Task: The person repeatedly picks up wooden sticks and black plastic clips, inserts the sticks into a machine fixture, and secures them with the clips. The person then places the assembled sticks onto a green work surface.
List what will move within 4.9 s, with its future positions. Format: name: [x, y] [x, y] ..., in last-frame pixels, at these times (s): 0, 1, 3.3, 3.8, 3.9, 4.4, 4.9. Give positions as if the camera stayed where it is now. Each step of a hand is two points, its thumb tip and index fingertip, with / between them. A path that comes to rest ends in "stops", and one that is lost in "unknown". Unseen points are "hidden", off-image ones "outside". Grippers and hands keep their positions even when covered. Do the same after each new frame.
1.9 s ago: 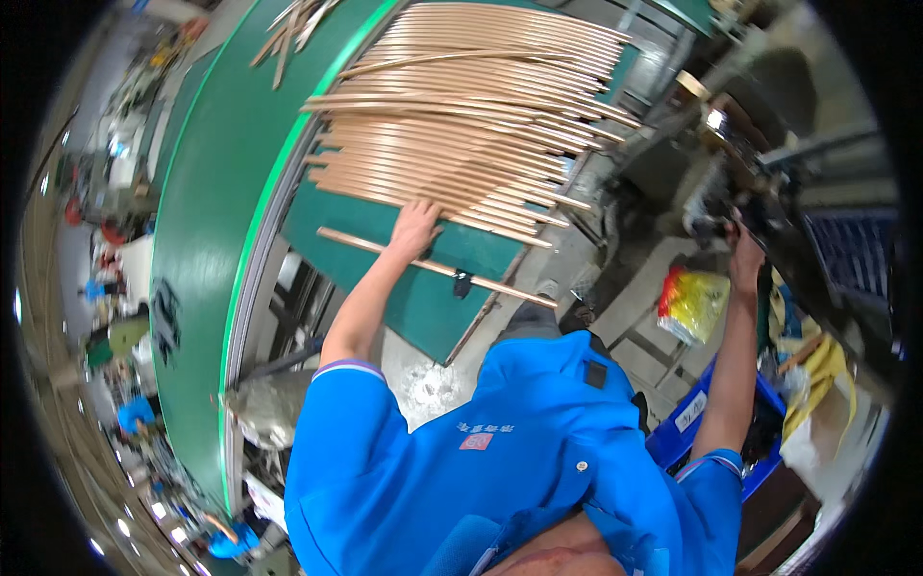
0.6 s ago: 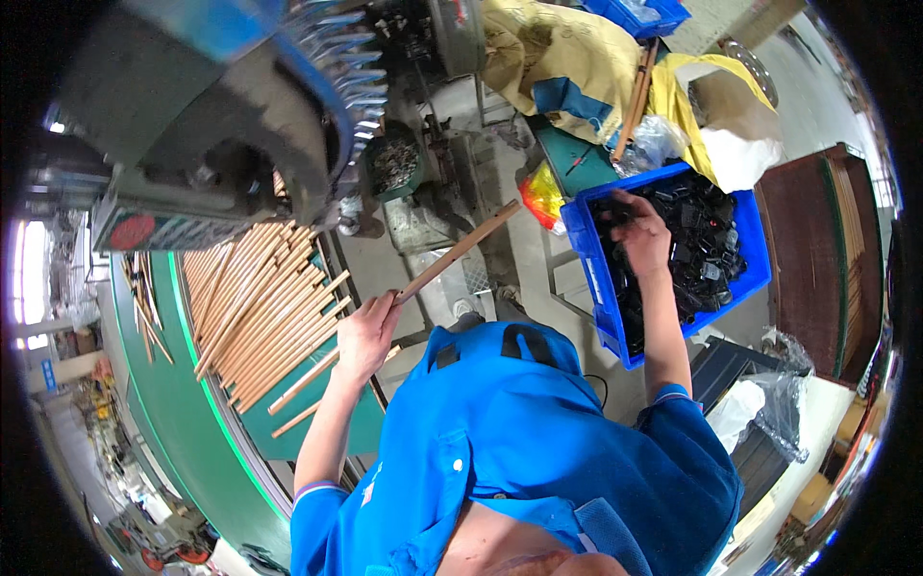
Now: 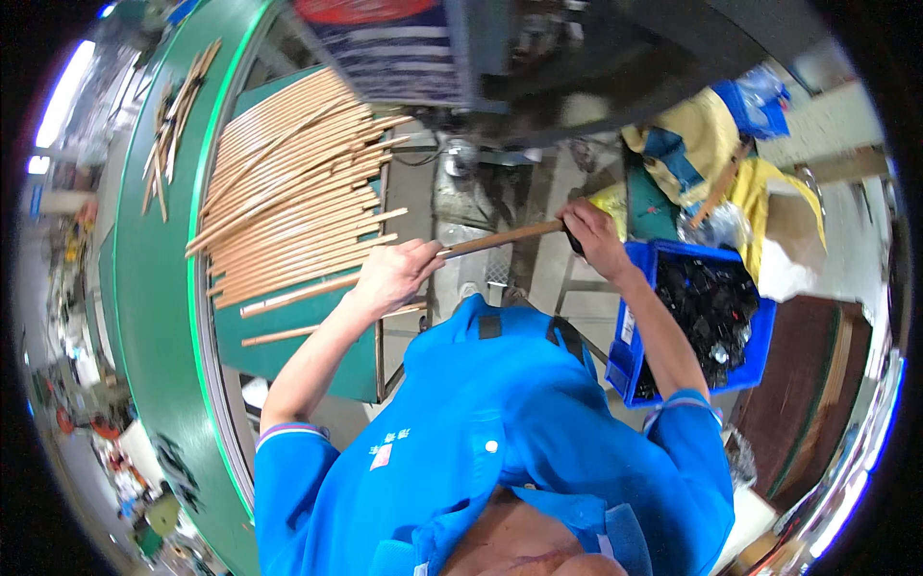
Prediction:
copper-tan stick: [418, 259] [430, 152] [320, 304] stops
black plastic clip: [575, 235] [459, 154] hidden hidden hidden [327, 294] [327, 294]
copper-tan stick: hidden hidden [349, 279] [443, 262] [446, 260] [426, 255] [427, 231]
black plastic clip: hidden hidden hidden [714, 284] [664, 265] [572, 240] [475, 237]
left hand: [441, 265]/[432, 257] [447, 165]/[452, 142] [347, 287]/[357, 268] [459, 273]/[456, 258] [461, 271]/[456, 257] [445, 265]/[433, 260] [449, 234]/[442, 217]
right hand: [566, 217]/[563, 214] [525, 164]/[517, 131] [587, 187]/[589, 181] [712, 288]/[718, 279] [674, 266]/[673, 249] [569, 224]/[562, 229] [467, 231]/[477, 218]

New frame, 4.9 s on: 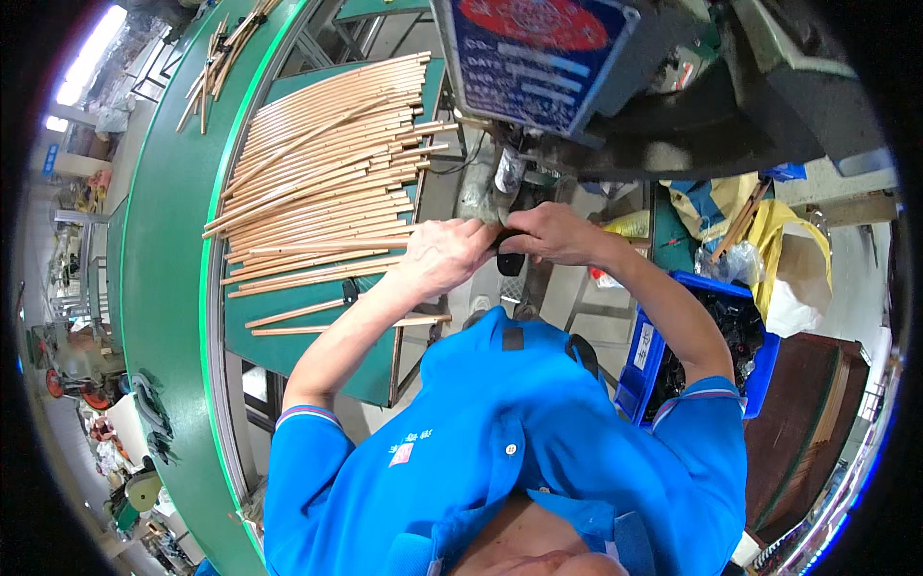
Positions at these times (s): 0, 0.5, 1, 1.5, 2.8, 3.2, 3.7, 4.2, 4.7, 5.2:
copper-tan stick: [335, 304] [335, 304] [335, 304] [335, 304] [343, 331] stops
black plastic clip: [350, 291] hidden hidden hidden [368, 335] [365, 328] stops
copper-tan stick: [469, 242] [481, 163] [472, 171] [461, 164] [338, 307] stops
black plastic clip: [511, 252] [523, 179] [522, 181] [527, 168] [351, 297] stops
copper-tan stick: hidden hidden hidden hidden [313, 279] [313, 279] [314, 286] [333, 277] [507, 313] [509, 279]
black plastic clip: hidden hidden hidden hidden hidden hidden hidden hidden [709, 320] [654, 304]
left hand: [492, 248]/[487, 230] [502, 176]/[505, 156] [492, 175]/[477, 172] [495, 173]/[472, 173] [366, 353]/[375, 342] [341, 312]/[345, 298] [320, 287]/[320, 277] [324, 281]/[326, 273] [485, 318]/[501, 296] [503, 286]/[499, 273]
right hand: [510, 247]/[518, 235] [560, 178]/[552, 154] [561, 186]/[564, 174] [546, 171]/[557, 157] [554, 149]/[548, 142] [543, 158]/[538, 152] [534, 161]/[533, 159] [491, 181]/[497, 175] [710, 317]/[716, 323] [658, 298]/[654, 286]

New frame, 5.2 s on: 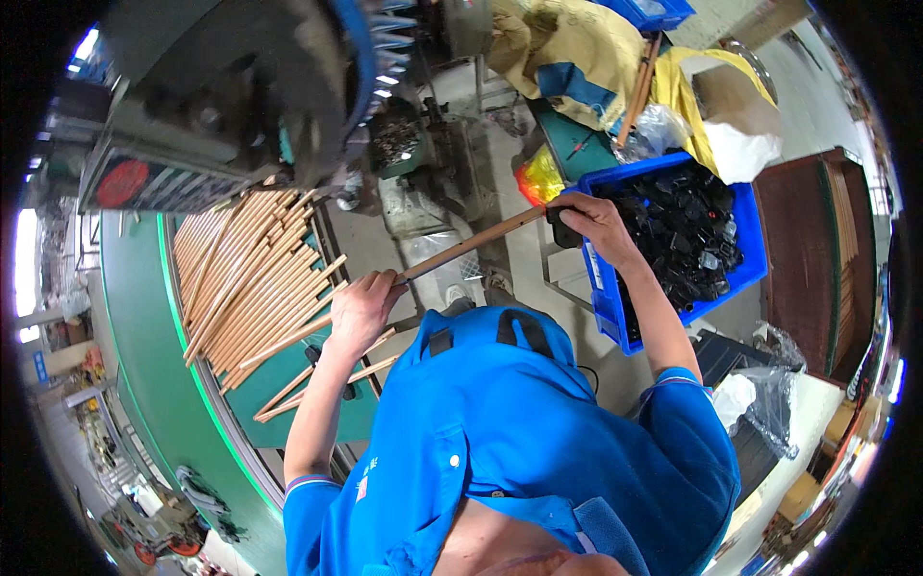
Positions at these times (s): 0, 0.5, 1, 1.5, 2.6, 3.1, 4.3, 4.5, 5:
copper-tan stick: [392, 284] [354, 306] [341, 288] [300, 203] [306, 200] [300, 197] [256, 256] [282, 343] [298, 370]
black plastic clip: [565, 226] [517, 221] [397, 270] [349, 188] [356, 186] [350, 188] [344, 199] [331, 309] [317, 362]
left hand: [400, 289]/[392, 280] [385, 301]/[367, 303] [392, 274]/[381, 250] [334, 198]/[328, 187] [335, 195]/[331, 184] [336, 193]/[336, 180] [323, 223]/[321, 208] [316, 328]/[314, 315] [301, 338]/[298, 330]
right hand: [564, 218]/[557, 208] [509, 215]/[501, 213] [394, 267]/[385, 244] [409, 165]/[387, 151] [413, 149]/[384, 142] [397, 176]/[382, 156] [440, 115]/[447, 113] [423, 119]/[431, 114] [439, 124]/[427, 110]

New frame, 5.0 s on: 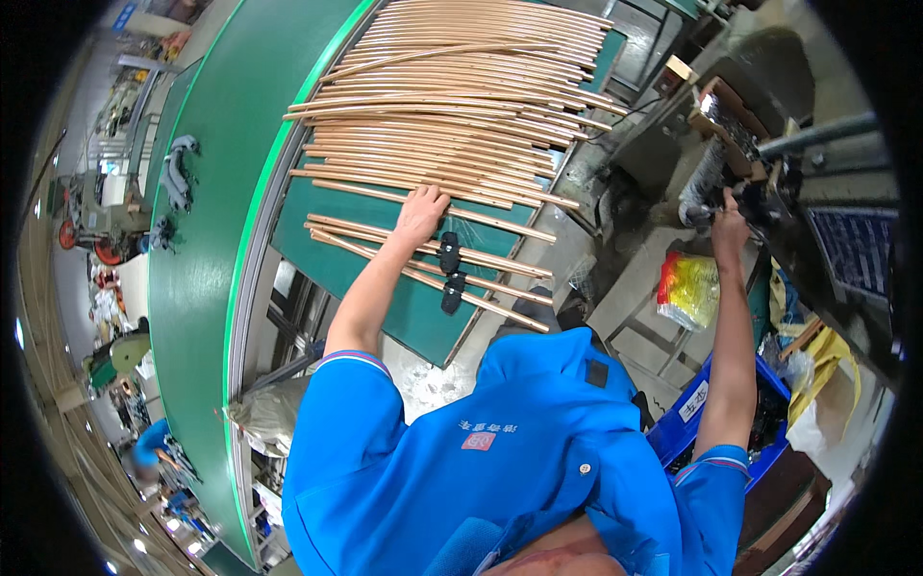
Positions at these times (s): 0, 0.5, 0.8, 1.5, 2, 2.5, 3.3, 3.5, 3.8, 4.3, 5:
copper-tan stick: [436, 206] [469, 229] [579, 280] [647, 307] [614, 288] [620, 266] [662, 186] [656, 182] [635, 171] [506, 199] [431, 221]
black plastic clip: hidden hidden hidden [749, 413] [713, 356] [657, 298] [700, 219] [700, 217] [694, 209] [564, 223] [446, 218]
left hand: [441, 210]/[445, 201] [464, 234]/[490, 220] [582, 293]/[599, 280] [654, 321]/[661, 306] [624, 306]/[632, 290] [637, 283]/[648, 265] [675, 209]/[679, 190] [666, 198]/[669, 188] [657, 193]/[667, 184] [529, 214]/[534, 210] [414, 194]/[418, 187]
right hand: [723, 207]/[727, 188] [684, 203]/[676, 198] [694, 194]/[695, 194] [742, 409]/[752, 404] [714, 346]/[712, 336] [663, 302]/[667, 273] [721, 254]/[736, 233] [712, 249]/[716, 236] [702, 190]/[705, 191] [717, 201]/[726, 186] [742, 222]/[736, 201]

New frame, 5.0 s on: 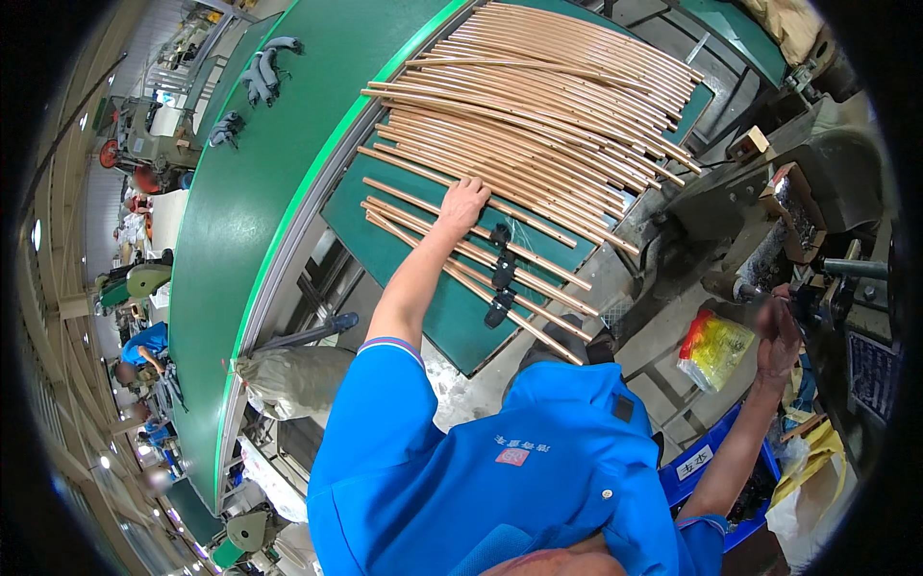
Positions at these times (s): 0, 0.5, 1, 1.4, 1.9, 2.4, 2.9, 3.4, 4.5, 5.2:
copper-tan stick: [473, 189] [520, 203] [603, 291] [619, 297] [634, 311] [623, 311] [627, 316] [643, 315] [713, 242] [702, 221]
black plastic clip: hidden hidden hidden [702, 493] [738, 409] [741, 387] [739, 392] [695, 373] [748, 296] [760, 298]
left hand: [479, 199]/[484, 194] [526, 216]/[547, 210] [628, 318]/[638, 300] [640, 326]/[643, 310] [645, 334]/[656, 320] [636, 335]/[646, 322] [635, 336]/[647, 323] [658, 348]/[674, 334] [709, 254]/[736, 232] [732, 275]/[723, 263]
right hand: [784, 308]/[783, 284] [776, 334]/[774, 325] [711, 480]/[713, 481] [703, 492]/[705, 497] [739, 418]/[750, 402] [739, 393]/[747, 380] [738, 391]/[748, 376] [691, 389]/[702, 371] [764, 349]/[781, 332] [757, 269]/[758, 259]

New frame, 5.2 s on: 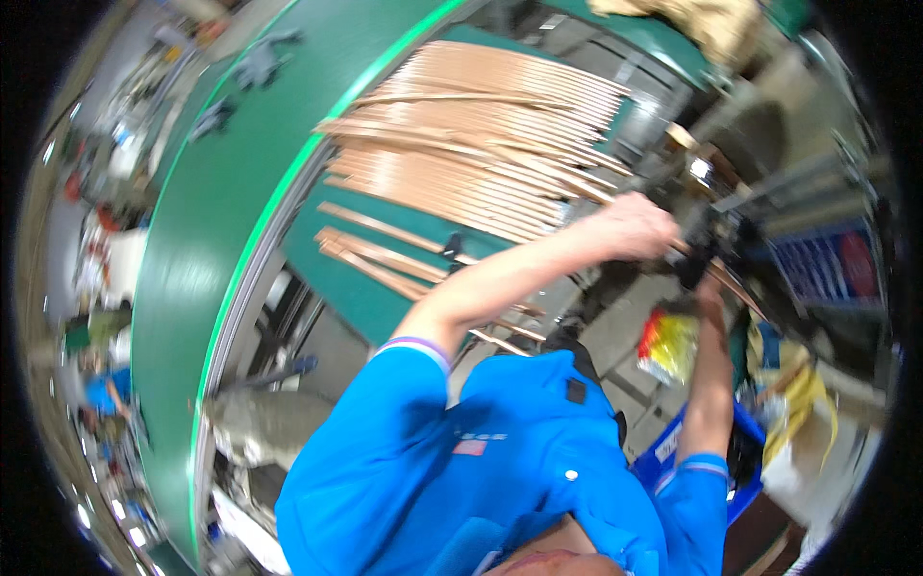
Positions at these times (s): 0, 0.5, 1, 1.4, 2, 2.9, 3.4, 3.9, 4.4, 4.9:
copper-tan stick: [627, 210] [433, 280] [433, 283] [433, 283] hidden hidden hidden hidden hidden hidden
black plastic clip: [694, 265] [460, 297] [445, 292] [445, 292] hidden hidden hidden hidden hidden hidden
copper-tan stick: hidden hidden [439, 220] [459, 206] [611, 338] [595, 317] [576, 318] [601, 326] [654, 236] [659, 231]
black plastic clip: hidden hidden hidden hidden [698, 475] [702, 386] [685, 403] [630, 360] [679, 266] [688, 265]
left hand: [662, 251]/[653, 243] [443, 292]/[447, 280] [437, 223]/[445, 213] [440, 214]/[449, 203] [607, 345]/[622, 336] [590, 329]/[607, 316] [588, 339]/[591, 326] [614, 347]/[615, 336] [672, 259]/[680, 240] [680, 258]/[682, 241]
right hand: [694, 252]/[695, 242] [706, 249]/[707, 242] [707, 281]/[695, 277] [678, 249]/[684, 243] [705, 471]/[706, 471] [698, 392]/[705, 373] [679, 406]/[679, 390] [626, 367]/[630, 329] [697, 288]/[705, 266] [710, 282]/[711, 265]

